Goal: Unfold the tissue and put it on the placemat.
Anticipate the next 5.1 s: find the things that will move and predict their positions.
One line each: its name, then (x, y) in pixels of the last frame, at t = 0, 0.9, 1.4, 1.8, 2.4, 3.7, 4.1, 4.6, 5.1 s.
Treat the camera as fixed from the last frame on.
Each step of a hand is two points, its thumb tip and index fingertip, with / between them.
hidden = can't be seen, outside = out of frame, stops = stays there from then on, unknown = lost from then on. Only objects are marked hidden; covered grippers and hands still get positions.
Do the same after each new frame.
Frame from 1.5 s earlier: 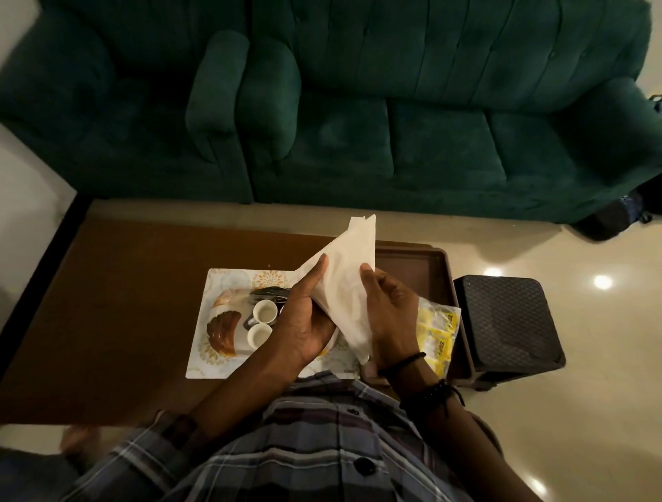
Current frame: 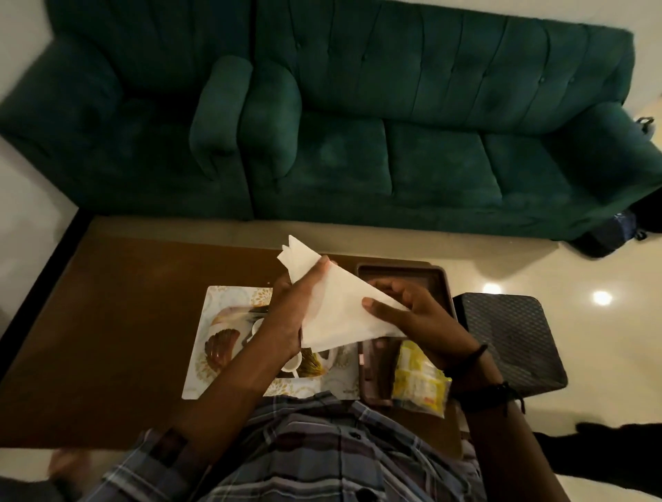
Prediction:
white folded tissues: (336, 302) (334, 294) (310, 289) (304, 288) (309, 282) (311, 278) (286, 279) (281, 297) (279, 307)
left hand: (324, 259)/(312, 272) (297, 251)/(303, 255) (255, 239)/(269, 250) (247, 238)/(260, 249) (245, 249)/(257, 253) (286, 266)/(295, 274) (264, 285)/(257, 279) (255, 302)/(256, 288) (254, 304)/(259, 296)
right hand: (366, 304)/(359, 290) (373, 280)/(367, 270) (366, 268)/(356, 266) (358, 271)/(354, 261) (311, 291)/(316, 279) (314, 281)/(318, 266) (281, 295)/(285, 274) (288, 298)/(291, 287) (297, 311)/(288, 299)

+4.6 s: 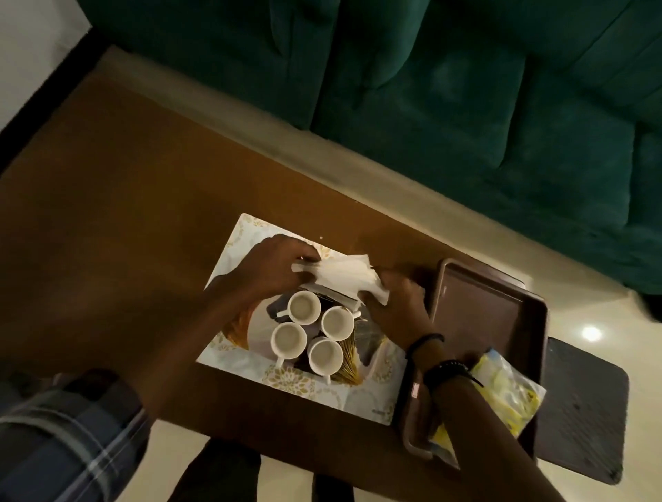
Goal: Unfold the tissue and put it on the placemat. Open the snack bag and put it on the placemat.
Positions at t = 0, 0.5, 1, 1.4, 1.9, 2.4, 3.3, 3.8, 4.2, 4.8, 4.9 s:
white folded tissues: (343, 275) (331, 285) (327, 305) (324, 290) (325, 292) (330, 289) (306, 273) stops
clear zip bag with blue seal: (502, 398) (502, 398) (502, 398) (502, 398) (502, 398) (502, 398) (487, 414) (558, 414) (600, 433) outside outside
left hand: (314, 280)/(319, 257) (307, 276)/(315, 265) (293, 289)/(314, 279) (299, 285)/(307, 268) (308, 286)/(312, 276) (313, 295)/(323, 273) (450, 433)/(456, 405) (517, 475)/(508, 393) (593, 477)/(590, 438) outside outside
right hand: (363, 292)/(370, 275) (360, 305)/(353, 282) (348, 310)/(336, 285) (350, 308)/(346, 288) (341, 302)/(340, 278) (355, 316)/(363, 292) (499, 430)/(505, 435) (574, 424)/(554, 398) outside/(605, 406) (653, 471)/outside outside

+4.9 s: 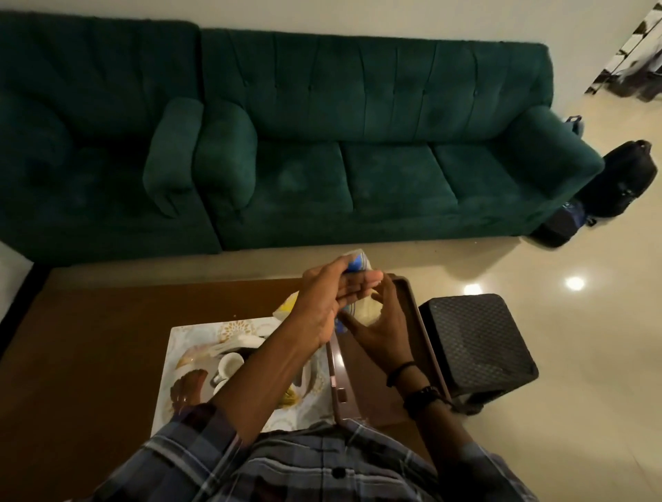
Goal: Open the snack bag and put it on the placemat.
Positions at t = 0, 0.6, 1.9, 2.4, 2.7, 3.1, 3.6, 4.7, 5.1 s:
clear zip bag with blue seal: (357, 303) (325, 316) (351, 328) (353, 327) (342, 323) (281, 303) (275, 334) (292, 293) (278, 329)
yellow Zoff snack packet: hidden hidden hidden hidden hidden (400, 324) (361, 346) (373, 362) (373, 362)
yellow Zoff snack packet: hidden hidden hidden hidden hidden (434, 299) (388, 325) hidden hidden
left hand: (353, 258)/(367, 268) (329, 269)/(339, 271) (336, 281)/(338, 279) (275, 279)/(251, 282) (264, 295)/(277, 305) (210, 299)/(224, 305) (231, 334)/(234, 323) (179, 314)/(200, 319) (232, 293)/(240, 301)
right hand: (341, 312)/(369, 278) (341, 301)/(342, 297) unknown

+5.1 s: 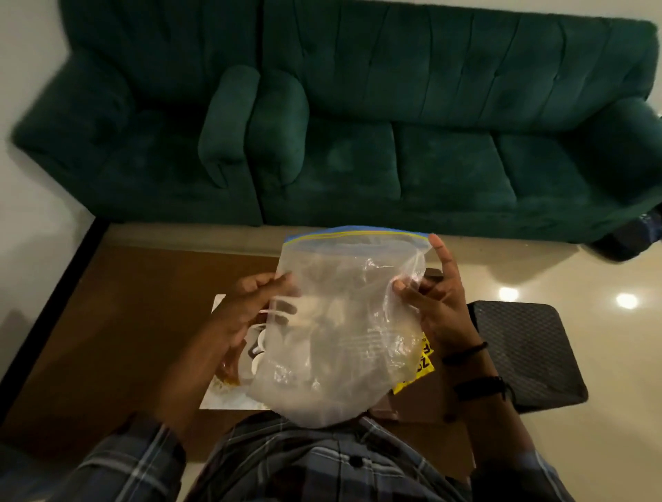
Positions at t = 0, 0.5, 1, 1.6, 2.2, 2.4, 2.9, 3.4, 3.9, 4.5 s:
clear zip bag with blue seal: (343, 323) (350, 321) (397, 327) (500, 394) (521, 450) (560, 469) (506, 471) (513, 457) stops
yellow Zoff snack packet: (418, 367) (418, 367) (418, 367) (418, 367) (418, 367) (418, 367) (418, 367) (418, 367) (418, 367) (400, 358)
left hand: (290, 275)/(295, 283) (299, 279)/(296, 258) (365, 322)/(350, 309) (437, 360)/(457, 355) (451, 407)/(461, 399) (463, 434)/(459, 408) (448, 463)/(452, 442) (444, 438)/(441, 416) (415, 399)/(407, 380) (398, 356)/(401, 367)
right hand: (396, 285)/(425, 238) (397, 315)/(413, 268) (413, 299)/(427, 295) (454, 389)/(471, 372) (501, 462)/(486, 440) (543, 499)/outside (500, 489)/outside (498, 447)/(514, 457) (431, 373)/(440, 372) (412, 372)/(408, 368)

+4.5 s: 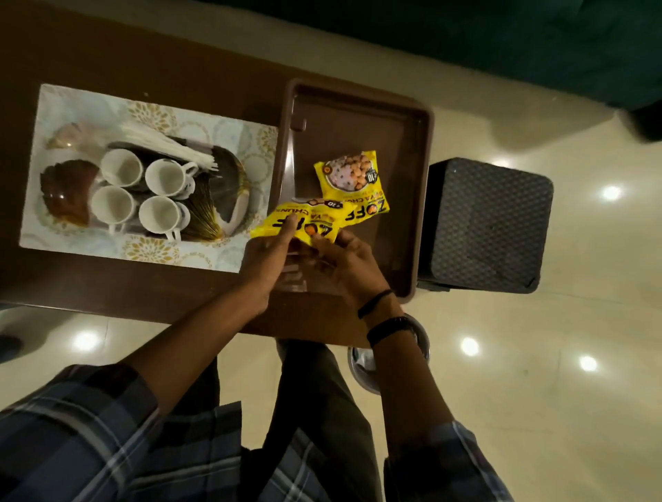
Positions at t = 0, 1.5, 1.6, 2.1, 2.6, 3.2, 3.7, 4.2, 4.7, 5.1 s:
yellow Zoff snack packet: (300, 220) (43, 163) (36, 164) (30, 169) (4, 161) (60, 175) (49, 176) stops
yellow Zoff snack packet: (352, 186) (230, 184) (231, 192) (234, 198) stops
left hand: (296, 217)/(303, 233) (8, 158)/(20, 155) outside/(13, 154) outside outside (14, 174)/(23, 160) (25, 193)/outside (57, 226)/(49, 177) (245, 261)/(236, 227) (270, 257)/(264, 253)
right hand: (314, 243)/(308, 236) (225, 187)/(245, 164) (225, 194)/(247, 174) (231, 200)/(266, 184) (138, 175)/(164, 146) (104, 191)/(129, 163) (113, 201)/(155, 162) (141, 228)/(189, 170) (329, 252)/(381, 230) (397, 267)/(415, 254)

